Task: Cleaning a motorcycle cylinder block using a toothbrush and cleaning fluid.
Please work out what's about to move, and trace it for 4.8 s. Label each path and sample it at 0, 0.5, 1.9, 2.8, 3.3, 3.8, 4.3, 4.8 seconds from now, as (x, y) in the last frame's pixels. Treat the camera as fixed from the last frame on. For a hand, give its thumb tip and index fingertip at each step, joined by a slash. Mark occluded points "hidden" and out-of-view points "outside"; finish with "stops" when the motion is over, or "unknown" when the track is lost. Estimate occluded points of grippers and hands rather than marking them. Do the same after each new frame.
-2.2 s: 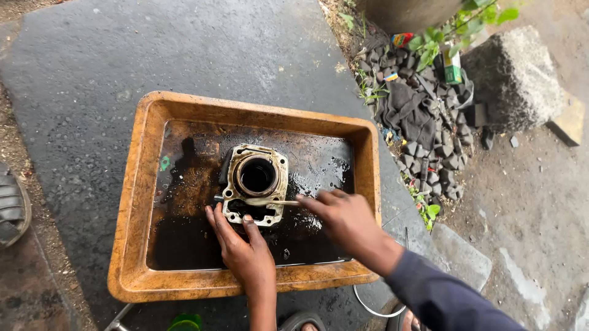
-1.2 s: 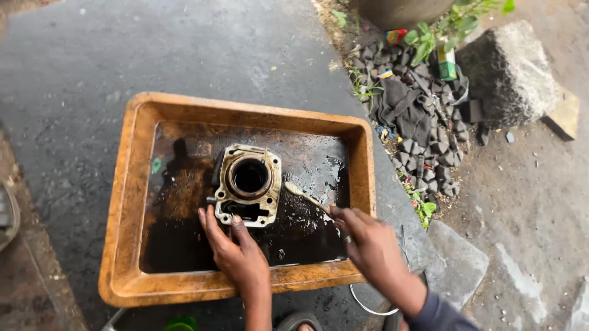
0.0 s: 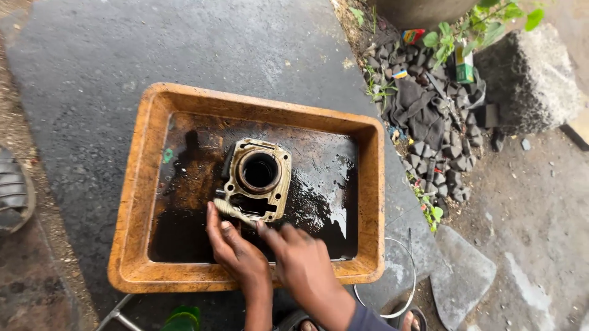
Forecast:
metal motorcycle cylinder block: (257, 179) (257, 181) (253, 179) (253, 180) (251, 182) (261, 191) (267, 191) (266, 196)
dirty toothbrush: (247, 219) (289, 239) (281, 208) (269, 232) (325, 246) (315, 213) (304, 196) (277, 214)
left hand: (223, 223)/(210, 204) (232, 229)/(207, 208) (227, 188)/(216, 181) (230, 192)/(215, 181) (227, 195)/(215, 186) (242, 216)/(236, 210) (251, 229)/(244, 217) (259, 237)/(256, 229)
right hand: (287, 245)/(263, 222) (322, 271)/(302, 237) (291, 245)/(292, 228) (272, 254)/(269, 235) (341, 254)/(339, 244) (355, 218)/(346, 209) (327, 186)/(329, 182) (315, 211)/(305, 202)

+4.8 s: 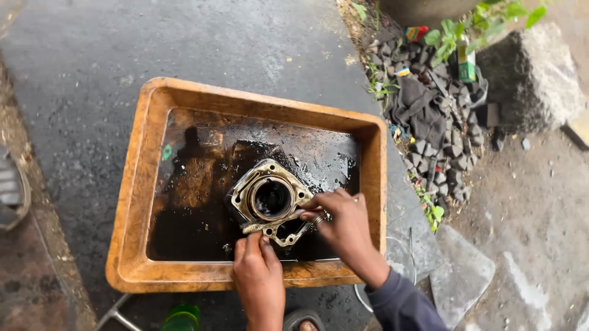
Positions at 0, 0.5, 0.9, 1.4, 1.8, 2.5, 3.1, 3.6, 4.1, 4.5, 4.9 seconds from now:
metal motorcycle cylinder block: (271, 202) (302, 187) (303, 190) (297, 191) (282, 200) (282, 202) (287, 202) (292, 205) (308, 198) (289, 188) (282, 192)
dirty toothbrush: (282, 221) (299, 210) (307, 220) (317, 216) (317, 229) (293, 230) (296, 232) (326, 266) (400, 281) (349, 265) (300, 236)
left hand: (263, 243)/(259, 235) (333, 249)/(324, 223) (254, 182)/(251, 165) (275, 173)/(276, 170) (232, 233)/(232, 218) (247, 233)/(241, 222) (248, 236)/(240, 197) (297, 234)/(255, 199) (321, 214)/(299, 151) (298, 188)/(295, 160) (293, 175)/(288, 152)
right hand: (320, 219)/(310, 210) (332, 221)/(327, 210) (328, 227)/(333, 223) (356, 227)/(352, 217) (348, 238)/(342, 225) (330, 231)/(319, 224) (331, 244)/(326, 231) (348, 263)/(356, 263) (431, 303)/(428, 293) (367, 307)/(364, 277) (303, 280)/(298, 251)

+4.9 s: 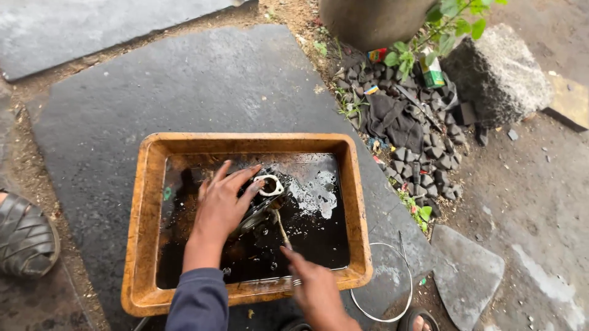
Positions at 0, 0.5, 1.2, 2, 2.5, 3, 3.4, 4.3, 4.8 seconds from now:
metal motorcycle cylinder block: (259, 202) (261, 198) (257, 198) (268, 202) (272, 202) (268, 194) (260, 193) outside (93, 326)
dirty toothbrush: (284, 237) (307, 236) (293, 231) (298, 228) (288, 223) (327, 273) (337, 259) (330, 265) (330, 265)
green plastic bottle with blue cap: (192, 330) (192, 330) (192, 330) (192, 330) (192, 330) (192, 330) (192, 330) (321, 282) (382, 259)
left hand: (261, 186)/(255, 168) (275, 189)/(262, 169) (272, 197)/(269, 170) (262, 192)/(267, 168) (260, 195)/(272, 171) (258, 207)/(244, 165) (247, 224)/(229, 174) outside unknown
right hand: (294, 275)/(285, 251) (316, 263)/(311, 241) (305, 254)/(297, 235) (308, 253)/(302, 236) (308, 224)/(293, 215) (358, 283)/(356, 269) (361, 284)/(369, 260) unknown

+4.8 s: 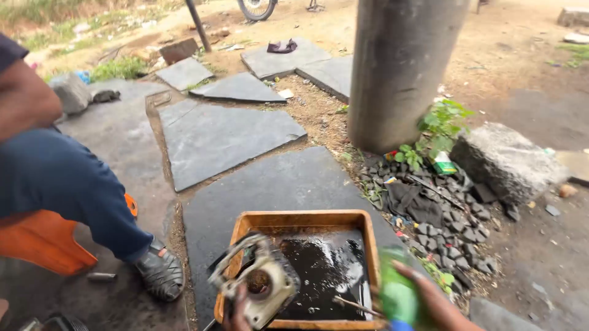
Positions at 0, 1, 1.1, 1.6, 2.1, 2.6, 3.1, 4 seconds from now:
metal motorcycle cylinder block: (227, 281) (277, 238) stops
green plastic bottle with blue cap: (398, 290) (400, 261) (400, 227) (343, 216) (338, 216) (343, 221) (351, 215) (351, 219)
right hand: (401, 272)/(389, 280) (412, 242)/(401, 253) (412, 219)/(403, 222) (340, 238)/(345, 213) (339, 252)/(346, 218) (347, 259)/(352, 222) (349, 252)/(357, 221) (350, 255)/(361, 224)

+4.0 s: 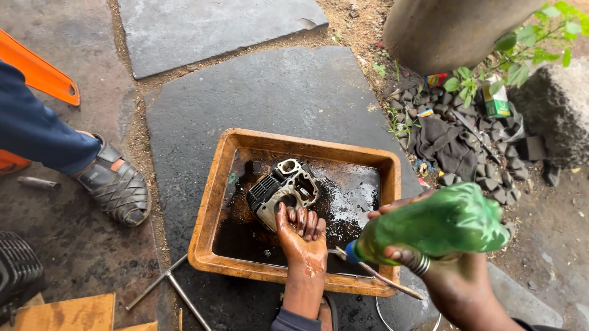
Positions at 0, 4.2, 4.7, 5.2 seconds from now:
green plastic bottle with blue cap: (431, 227) (477, 207) (452, 190) (333, 185)
right hand: (392, 255)/(413, 206) (502, 189)/(473, 182) (468, 180)/(435, 173) (307, 201)/(317, 179)

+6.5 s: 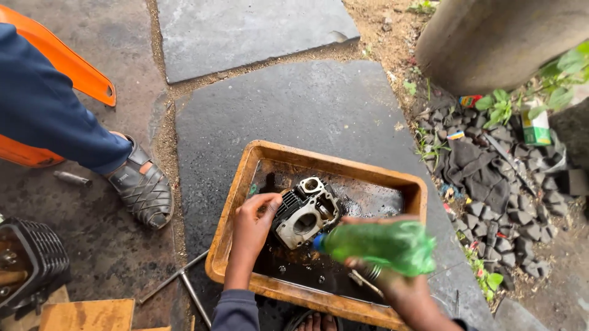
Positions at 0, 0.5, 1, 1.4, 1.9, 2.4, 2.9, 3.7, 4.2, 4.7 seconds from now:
metal motorcycle cylinder block: (305, 212) (309, 210) (310, 207) (310, 206) (313, 207) (323, 215) (308, 215) (309, 228) (290, 243) (311, 251)
green plastic bottle with blue cap: (377, 245) (432, 210) (489, 197) (492, 198) (485, 199) (480, 197) (433, 174) (346, 160) (346, 166) (572, 257)
left hand: (278, 198)/(277, 194) (281, 197)/(281, 192) (309, 190)/(289, 177) (308, 179)/(298, 177) (315, 192)/(301, 180) (323, 202)/(313, 189) (272, 211)/(267, 227) (283, 231)/(293, 229) (267, 259)/(300, 223) (277, 285)/(310, 236)
right hand: (350, 252)/(368, 222) (402, 226)/(409, 200) (498, 192)/(469, 180) (505, 191)/(475, 181) (500, 190)/(471, 183) (497, 187)/(468, 182) (447, 161)/(425, 157) (359, 156)/(332, 152) (384, 140)/(326, 142) outside/(561, 215)

